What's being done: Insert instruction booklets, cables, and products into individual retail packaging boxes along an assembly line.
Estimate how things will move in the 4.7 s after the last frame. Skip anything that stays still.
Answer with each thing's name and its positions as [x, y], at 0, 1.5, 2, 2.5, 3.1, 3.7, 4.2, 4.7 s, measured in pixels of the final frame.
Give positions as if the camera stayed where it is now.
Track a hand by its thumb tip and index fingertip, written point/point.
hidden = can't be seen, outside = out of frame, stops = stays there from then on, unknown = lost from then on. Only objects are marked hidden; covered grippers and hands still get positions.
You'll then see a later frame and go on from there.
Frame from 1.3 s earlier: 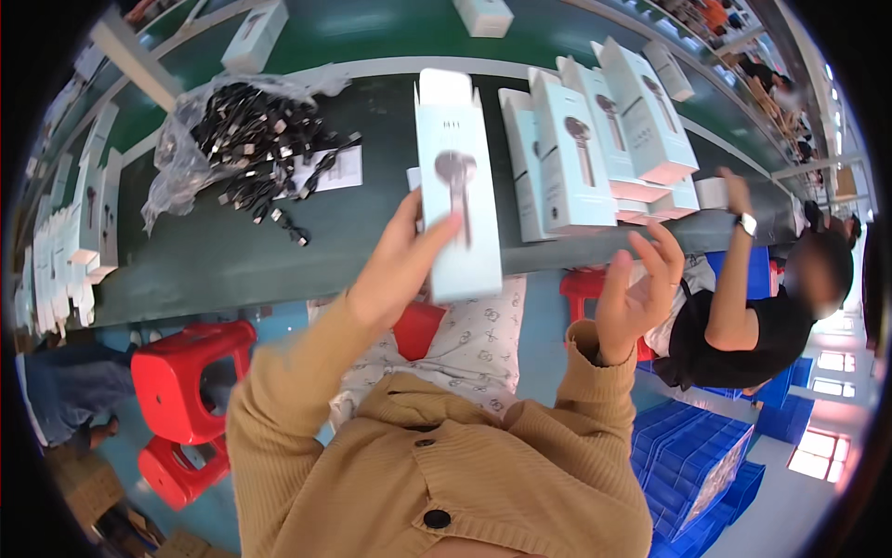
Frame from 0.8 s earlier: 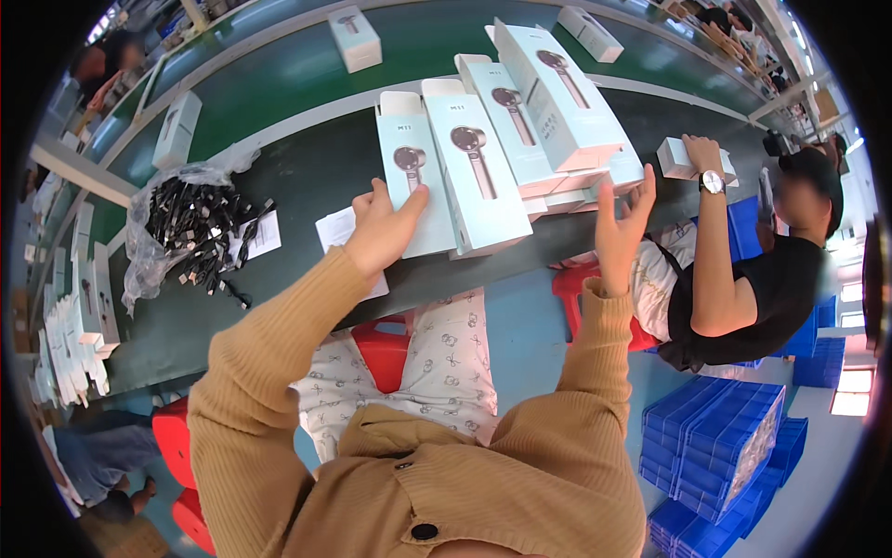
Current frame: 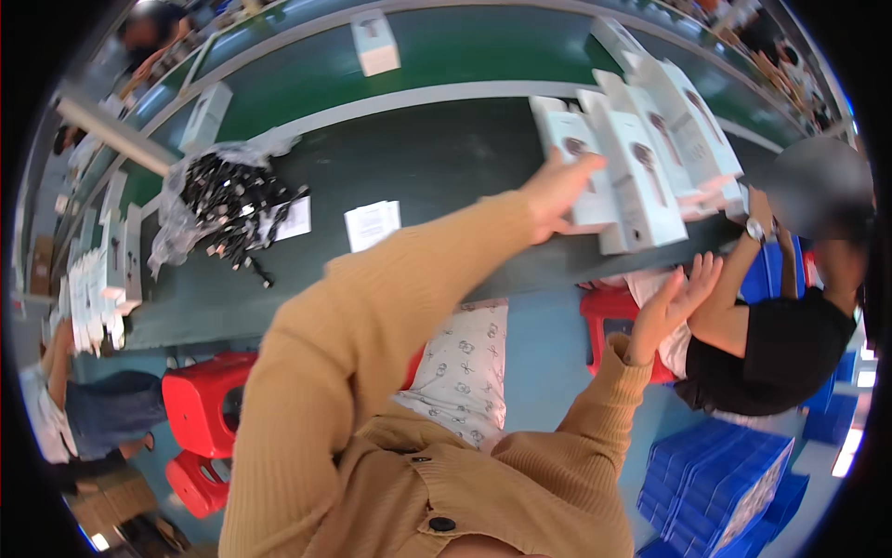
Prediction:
stack of pale blue retail boxes: [662, 151] [644, 151] stops
pale blue retail box: hidden [119, 287] [271, 298] [317, 326] [302, 345] [340, 323] [507, 178] [535, 172]
white instruction leaflet: hidden [397, 237] [402, 195] [313, 310] hidden hidden hidden hidden
coiled black USB cable: hidden hidden hidden hidden [310, 195] [339, 364] hidden hidden
left hand: [605, 158]/[594, 156] [139, 309]/[120, 301] [293, 377]/[265, 304] [331, 402]/[305, 324] [324, 402]/[285, 351] [361, 394]/[329, 332] [354, 358]/[305, 279] [150, 283]/[124, 278]
right hand: [680, 269]/[720, 261] [431, 274]/[430, 272] [484, 215]/[471, 183] [344, 289]/[320, 283] [324, 189]/[330, 179] [337, 408]/[312, 353] [515, 199]/[530, 167] [408, 307]/[394, 268]

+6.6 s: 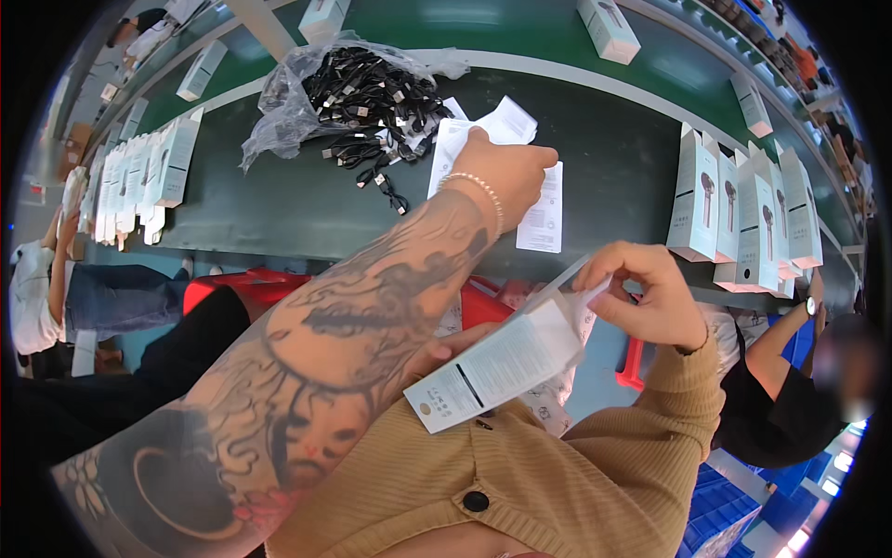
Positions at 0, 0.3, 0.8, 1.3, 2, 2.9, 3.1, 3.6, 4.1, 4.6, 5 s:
pale blue retail box: [499, 359] [504, 348] [520, 338] [517, 312] [489, 316] [381, 284] [376, 287] [375, 264] [453, 243] [667, 187] [654, 179]
white instruction leaflet: [583, 307] [582, 318] [561, 328] hidden hidden hidden hidden hidden [460, 284] hidden hidden
coiled black USB cable: hidden hidden hidden hidden hidden hidden hidden [418, 164] [471, 296] hidden hidden
left hand: [483, 194]/[507, 172] [502, 216]/[526, 177] [471, 337]/[497, 270] [476, 250]/[484, 237] [472, 201]/[482, 196] [428, 351]/[396, 279] [434, 349]/[399, 276] [421, 341]/[382, 269] [485, 371]/[457, 269] [510, 348]/[503, 256] [277, 244]/[253, 217]
right hand: [593, 299]/[591, 286] [613, 298]/[610, 285] [591, 318]/[586, 309] [539, 365]/[574, 307] [567, 216]/[575, 185] [482, 114]/[482, 98] [499, 101]/[492, 95] [474, 148]/[440, 134] [486, 373]/[496, 272] [673, 204]/[698, 172] [533, 261]/[541, 225]

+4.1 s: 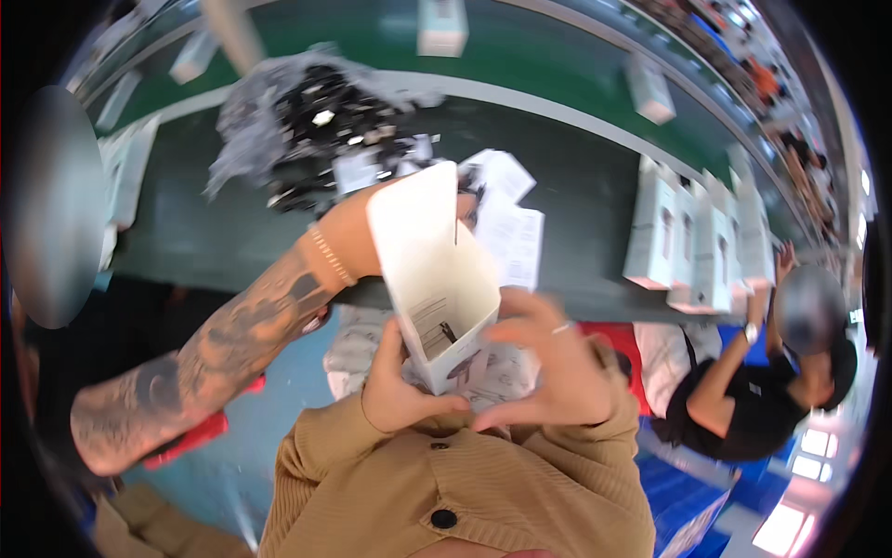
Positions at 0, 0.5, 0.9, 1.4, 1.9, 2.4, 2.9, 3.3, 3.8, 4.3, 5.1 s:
pale blue retail box: [439, 286] [638, 231] stops
pale blue retail box: hidden hidden [135, 167] [137, 166] [146, 243] [333, 299] [466, 324] [478, 339] [470, 333] [470, 320] [494, 335]
white instruction leaflet: hidden hidden hidden [495, 261] [507, 269] [521, 254] [591, 296] [509, 316] [514, 283] [481, 268] hidden
left hand: [464, 403]/[432, 304] [485, 380]/[477, 292] [243, 272]/[217, 241] [146, 184]/[115, 183] [143, 299]/[162, 255] [332, 384]/[336, 301] [427, 392]/[406, 318] [434, 402]/[422, 328] [427, 401]/[426, 326] [433, 396]/[431, 321] [461, 403]/[458, 317]
right hand: [477, 411]/[490, 321] [637, 241]/[663, 212] [503, 295]/[514, 262] [515, 308]/[511, 291] [525, 302]/[535, 296] [548, 264]/[547, 262] [671, 293]/[680, 273] [546, 290]/[539, 280] [567, 245]/[560, 237] [541, 274]/[551, 239] [551, 401]/[549, 365]

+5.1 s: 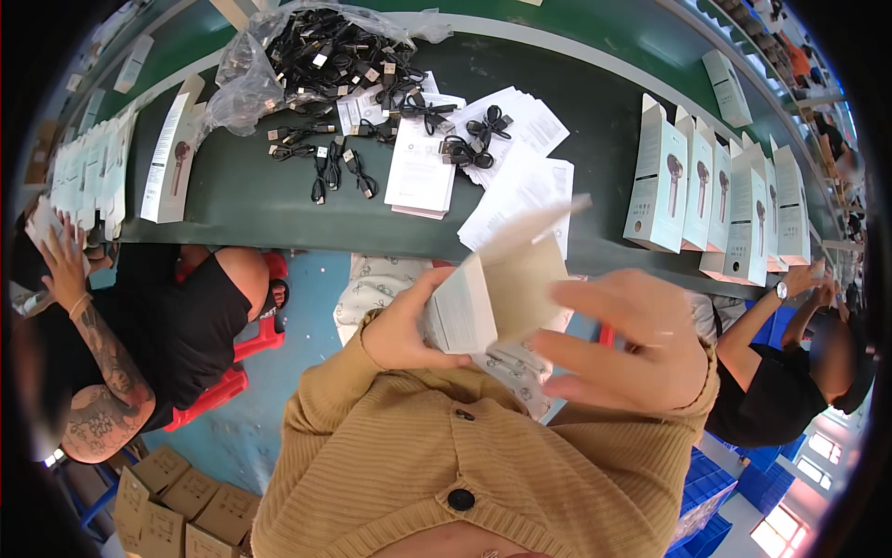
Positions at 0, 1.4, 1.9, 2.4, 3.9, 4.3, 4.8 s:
pale blue retail box: [495, 290] [732, 193] stops
pale blue retail box: [171, 153] [158, 149] [424, 264] [466, 288] [420, 274] [459, 289] [561, 212]
white instruction leaflet: [505, 202] [509, 211] [634, 200] [570, 228] [417, 275] hidden hidden
coiled black USB cable: [474, 158] [474, 158] [474, 158] [474, 158] [488, 154] [458, 314] hidden
left hand: [467, 365]/[466, 269] [172, 169]/[144, 158] [392, 342]/[395, 250] [435, 358]/[444, 271] [429, 353]/[409, 265] [450, 355]/[432, 266] [552, 340]/[516, 206]
right hand: [563, 372]/[562, 330] [506, 263]/[506, 242] [724, 223]/[725, 198] [650, 212]/[641, 194] [509, 173]/[516, 151] [535, 315]/[518, 291] [543, 335]/[588, 273]

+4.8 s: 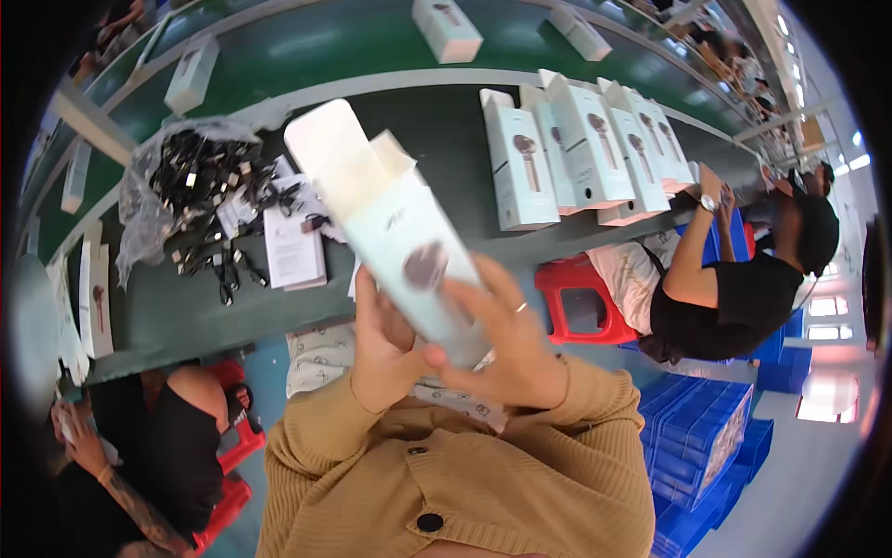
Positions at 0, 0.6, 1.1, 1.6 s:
pale blue retail box: [401, 240] [565, 136] stops
left hand: [440, 352]/[382, 248] [377, 384]/[343, 291] [246, 375]/[219, 316] [120, 302]/[82, 302]
right hand: [443, 350]/[448, 281] [473, 215]/[475, 176] [506, 205]/[511, 176] [401, 303]/[392, 264]

